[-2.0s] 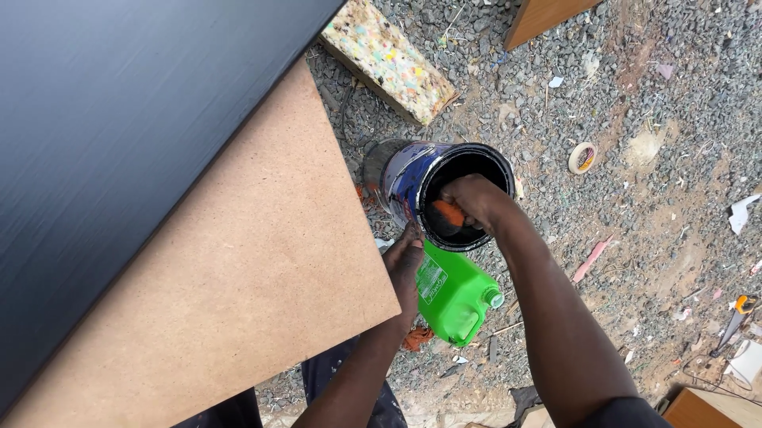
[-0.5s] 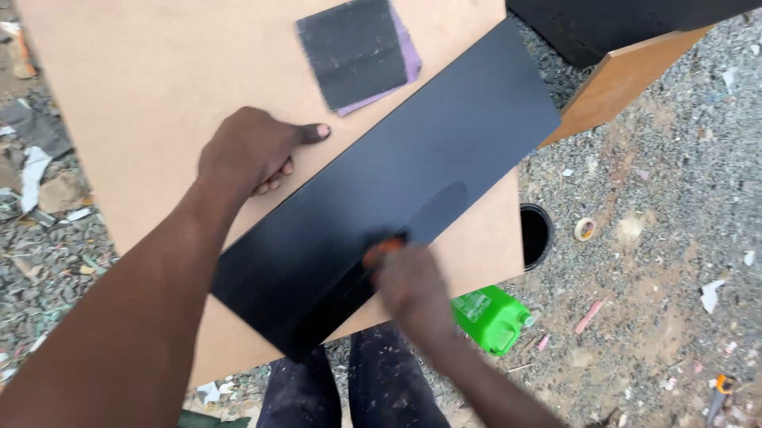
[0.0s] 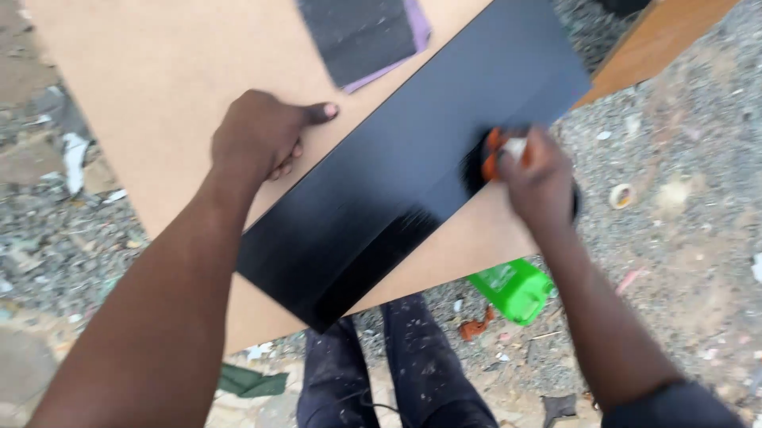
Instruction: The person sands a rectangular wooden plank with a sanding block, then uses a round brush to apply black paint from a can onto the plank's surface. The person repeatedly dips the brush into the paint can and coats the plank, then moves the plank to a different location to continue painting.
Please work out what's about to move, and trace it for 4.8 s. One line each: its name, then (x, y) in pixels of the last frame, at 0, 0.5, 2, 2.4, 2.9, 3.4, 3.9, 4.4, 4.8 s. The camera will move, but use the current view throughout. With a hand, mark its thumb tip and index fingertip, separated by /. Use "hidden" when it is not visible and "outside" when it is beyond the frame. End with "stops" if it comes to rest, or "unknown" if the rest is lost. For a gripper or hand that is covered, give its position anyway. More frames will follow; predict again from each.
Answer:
orange cloth paint pad: (495, 156) (424, 214) (378, 217) (420, 158) (393, 177) (457, 294) (550, 197) (530, 192) (544, 210)
left hand: (339, 106)/(295, 152) (335, 104)/(287, 149) (322, 106)/(292, 144) (328, 98)/(277, 143) (327, 101)/(283, 144) (296, 95)/(273, 175) (573, 286)/(566, 278) (556, 247)/(538, 237) (553, 229)/(526, 215)
right hand: (508, 156)/(498, 143) (427, 224)/(410, 220) (367, 229)/(390, 224) (418, 160)/(423, 148) (393, 175)/(409, 184) (460, 290)/(469, 279) (552, 202)/(559, 209) (536, 196)/(532, 191) (551, 208)/(544, 204)

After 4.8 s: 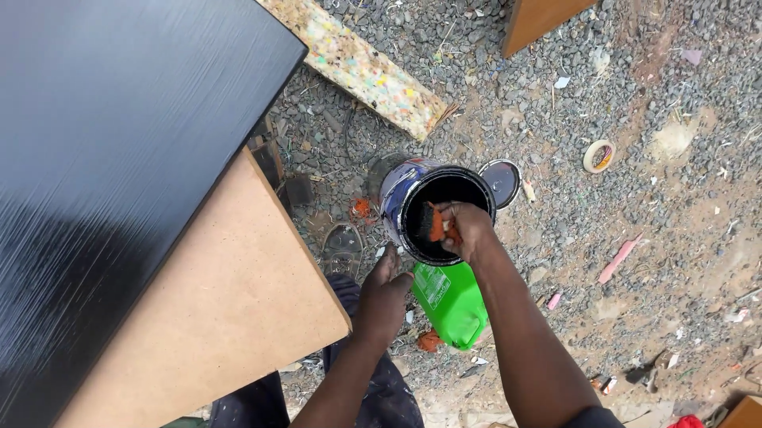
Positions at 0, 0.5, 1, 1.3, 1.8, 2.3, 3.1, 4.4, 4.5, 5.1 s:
orange cloth paint pad: (437, 222) (433, 229) (478, 231) (147, 311) outside (21, 4) outside outside outside outside
left hand: (411, 270)/(390, 244) (412, 284)/(394, 247) outside outside outside outside outside outside outside outside
right hand: (445, 218)/(439, 213) (438, 216)/(436, 217) (483, 207)/(475, 205) (135, 329)/(165, 255) outside outside outside outside outside outside

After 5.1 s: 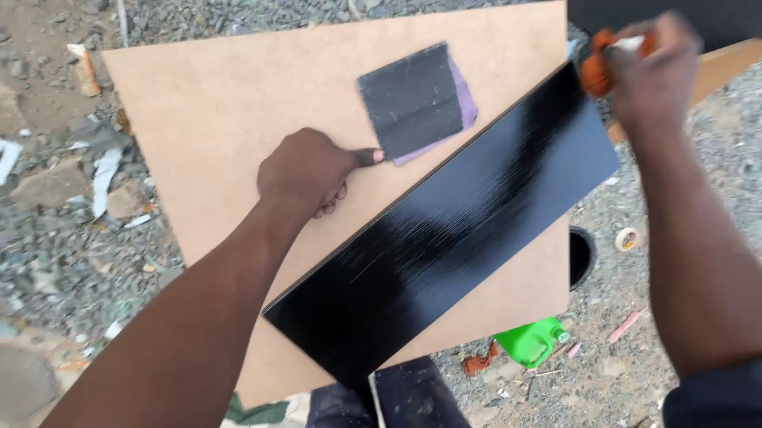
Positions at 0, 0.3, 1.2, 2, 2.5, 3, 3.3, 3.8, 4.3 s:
orange cloth paint pad: (605, 62) (544, 149) (377, 388) (187, 423) (364, 390) (674, 199) (684, 69) (713, 98) (669, 92)
left hand: (386, 150)/(341, 193) (390, 154)/(348, 190) (180, 338)/(204, 331) outside/(179, 427) (220, 416)/(228, 399) (287, 375)/(290, 364) (286, 367)/(292, 360) (312, 365)/(330, 349) (309, 358)/(321, 345)
right hand: (598, 50)/(622, 52) (262, 364)/(260, 360) (376, 386)/(376, 356) (180, 423)/(183, 419) (357, 384)/(363, 363) (688, 214)/(693, 181) (708, 65)/(702, 49) (696, 112)/(688, 101) (670, 103)/(647, 93)

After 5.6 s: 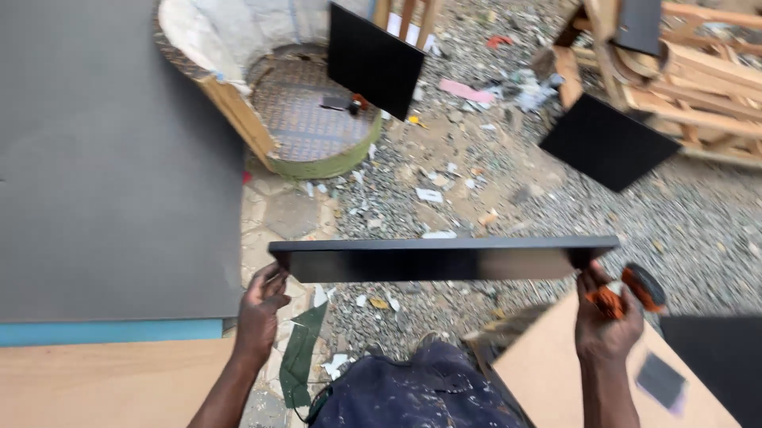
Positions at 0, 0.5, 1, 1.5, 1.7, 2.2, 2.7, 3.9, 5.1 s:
orange cloth paint pad: (633, 292) (522, 99) outside outside outside outside (333, 71) (297, 62) (291, 79)
long black plank: (441, 258) (384, 140) (258, 61) (196, 42) (196, 45) (257, 55) (297, 133) (294, 133) (284, 133)
left hand: (289, 299)/(280, 263) (268, 181)/(261, 167) (199, 128)/(194, 137) (181, 104)/(188, 111) (184, 104)/(189, 110) (208, 103)/(210, 107) (265, 175)/(256, 174) (248, 166)/(250, 174) (256, 167)/(251, 167)
right hand: (625, 288)/(600, 269) (495, 113)/(499, 97) outside outside outside outside (329, 71)/(328, 71) (295, 60)/(296, 56) (287, 76)/(290, 75)

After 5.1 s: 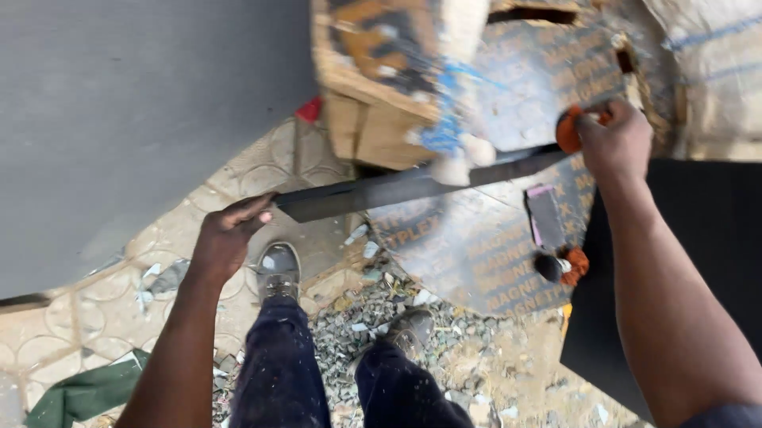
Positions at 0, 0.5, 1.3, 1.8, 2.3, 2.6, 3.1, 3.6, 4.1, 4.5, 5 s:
orange cloth paint pad: (575, 128) (486, 168) (334, 235) (424, 198) (263, 221) (407, 203) (216, 251) (298, 243) (290, 267) (391, 390) hidden
long black plank: (417, 184) (427, 186) (420, 189) (438, 195) (443, 195) (441, 195) (422, 184) (412, 185) (419, 183) stops
left hand: (271, 217)/(271, 195) (272, 205)/(270, 191) (275, 218)/(271, 200) (272, 226)/(267, 210) (284, 231)/(277, 220) (275, 228)/(271, 213) (283, 217)/(275, 193) (231, 187)/(265, 204) (217, 192)/(255, 190) (282, 349)/(291, 340) unknown
right hand: (581, 117)/(587, 120) (573, 151)/(558, 137) (344, 229)/(342, 221) (433, 188)/(434, 184) (254, 223)/(255, 210) (407, 192)/(409, 186) (227, 240)/(226, 238) (293, 259)/(308, 245) (284, 276)/(294, 269) (406, 392)/(407, 383) unknown

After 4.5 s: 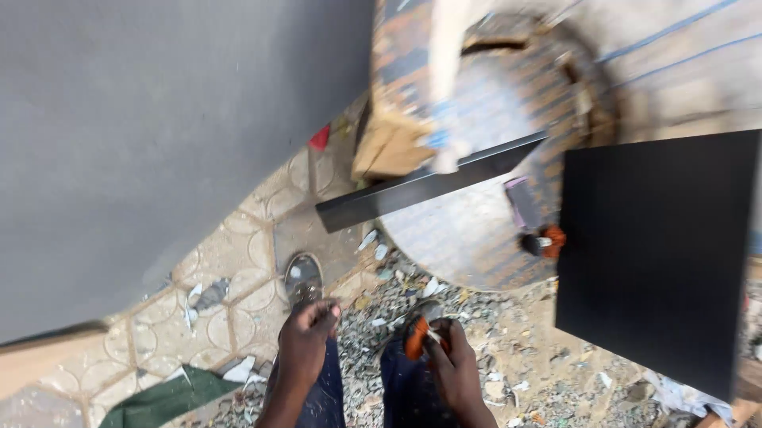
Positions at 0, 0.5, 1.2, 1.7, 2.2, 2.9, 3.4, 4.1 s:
orange cloth paint pad: (418, 338) outside outside outside outside outside outside outside
left hand: (336, 310)/(340, 307) outside unknown
right hand: (429, 337)/(429, 332) outside outside outside outside outside outside outside

